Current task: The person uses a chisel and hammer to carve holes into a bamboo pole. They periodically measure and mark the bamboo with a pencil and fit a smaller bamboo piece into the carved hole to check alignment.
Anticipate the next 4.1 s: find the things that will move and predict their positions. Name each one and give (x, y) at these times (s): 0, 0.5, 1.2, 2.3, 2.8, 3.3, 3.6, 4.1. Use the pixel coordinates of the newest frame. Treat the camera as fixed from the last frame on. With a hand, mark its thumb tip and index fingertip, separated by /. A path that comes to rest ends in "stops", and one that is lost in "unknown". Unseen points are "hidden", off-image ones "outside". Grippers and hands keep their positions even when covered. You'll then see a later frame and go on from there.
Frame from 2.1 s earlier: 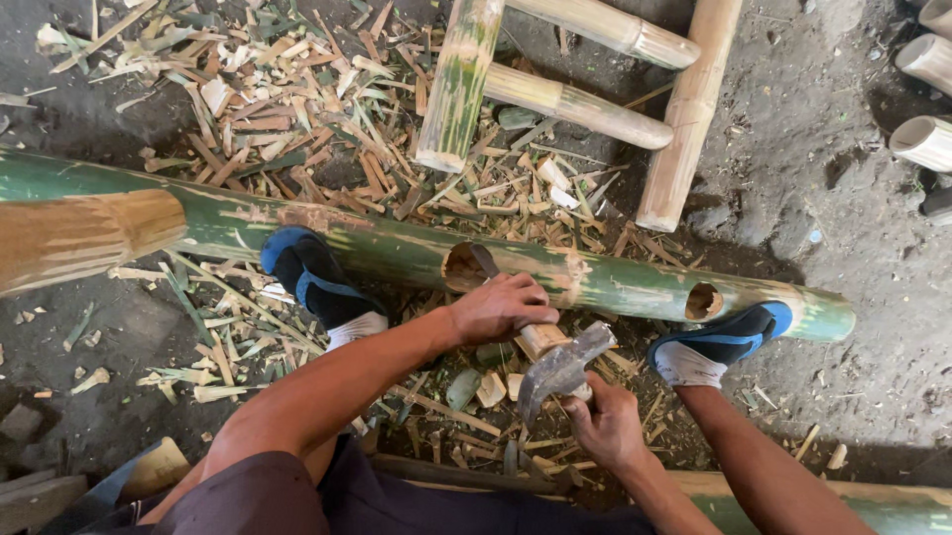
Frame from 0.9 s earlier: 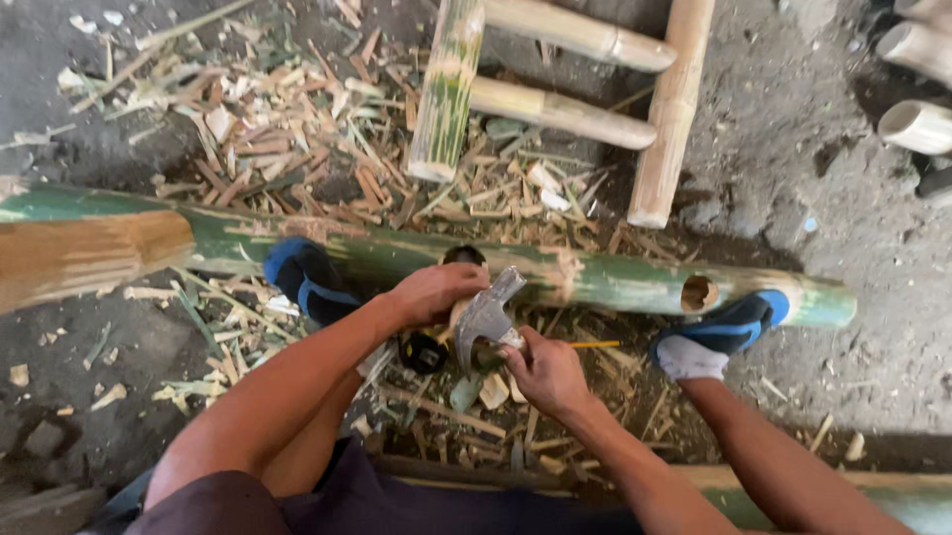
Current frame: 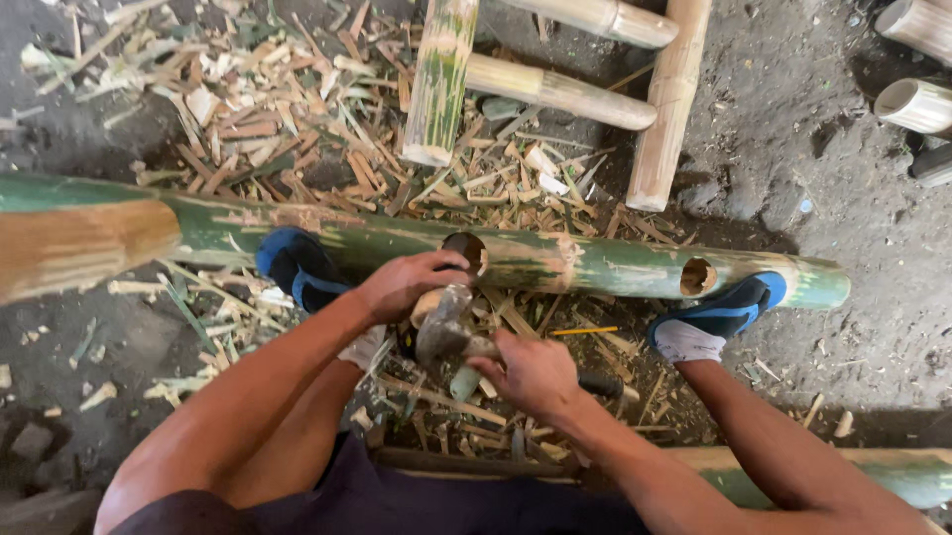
claw hammer: (476, 346) (486, 330) (566, 300) (606, 267) (691, 273) (585, 261) (678, 256) (696, 258)
wooden-handled chisel: (437, 294) (457, 277) (465, 270) (508, 210) (681, 247) (590, 198) (617, 187) (645, 210)
long green bamboo pole with carved holes: (431, 250) (431, 250) (431, 250) (431, 250) (431, 250) (466, 246) (498, 245) (498, 245)
left hand: (444, 307)/(464, 286) (448, 297)/(476, 268) (468, 297)/(498, 263) (528, 231)/(528, 202) (699, 269)/(683, 234) (621, 201)/(608, 176) (639, 195)/(624, 160) (667, 228)/(658, 184)
right hand: (470, 370)/(501, 362) (482, 338)/(507, 331) (557, 316)/(564, 284) (595, 268)/(597, 270) (675, 263)/(691, 263) (569, 249)/(580, 249) (661, 246)/(669, 246) (688, 255)/(691, 258)

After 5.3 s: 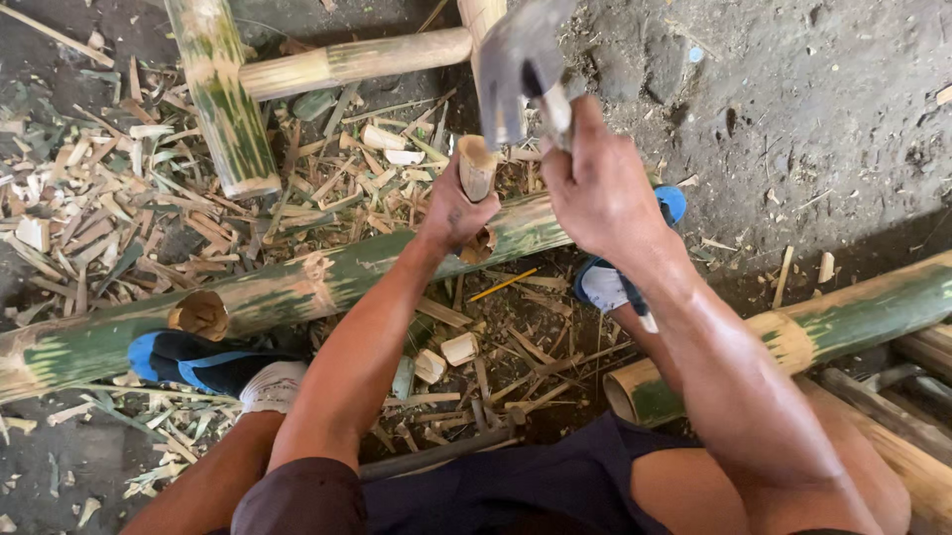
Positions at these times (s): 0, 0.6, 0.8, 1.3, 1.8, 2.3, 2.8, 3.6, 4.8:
claw hammer: (559, 122) (514, 209) (520, 191) (529, 171) (513, 154) (515, 186) (493, 196) (476, 217) (464, 229)
wooden-handled chisel: (476, 181) (474, 214) (480, 206) (460, 185) (457, 207) (454, 185) (453, 211) (448, 232) (441, 243)
left hand: (494, 200)/(483, 159) (506, 221)/(495, 192) (522, 232)/(503, 188) (496, 200)/(475, 159) (485, 208)/(470, 197) (498, 196)/(467, 160) (466, 201)/(465, 191) (480, 218)/(457, 187) (467, 227)/(448, 215)
right hand: (567, 168)/(566, 163) (528, 226)/(534, 214) (531, 231)/(540, 201) (540, 203)/(552, 194) (529, 195)/(535, 189) (537, 223)/(544, 215) (511, 214)/(527, 201) (501, 241)/(513, 221) (495, 252)/(505, 235)

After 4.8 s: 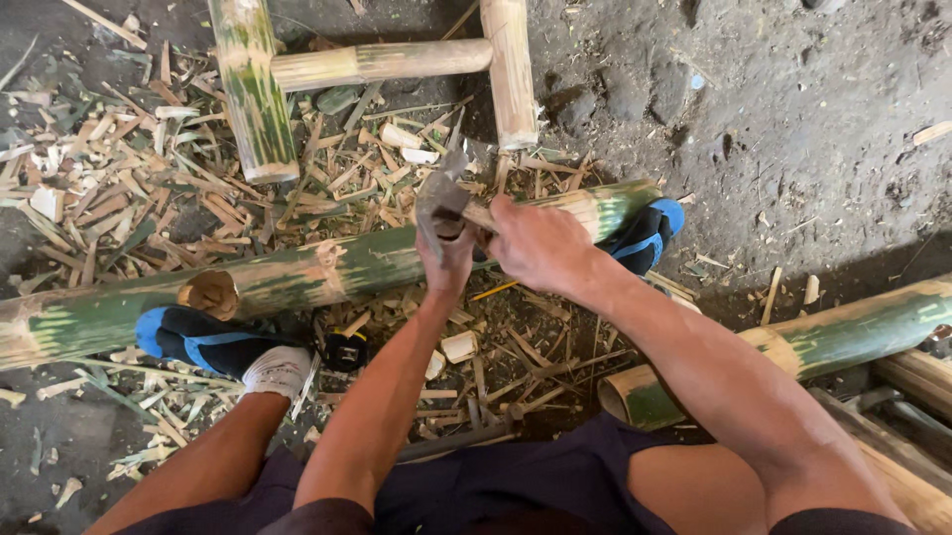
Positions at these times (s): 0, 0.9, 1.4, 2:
claw hammer: (476, 215) (517, 212) (590, 187) (531, 174)
wooden-handled chisel: (448, 233) (464, 191) (483, 179) (491, 191)
left hand: (474, 219)/(455, 207) (470, 190)/(478, 173) (507, 171)/(493, 155) (513, 188)/(511, 175)
right hand: (505, 239)/(516, 224) (535, 247)/(545, 230) (592, 210)/(602, 212) (553, 197)/(567, 179)

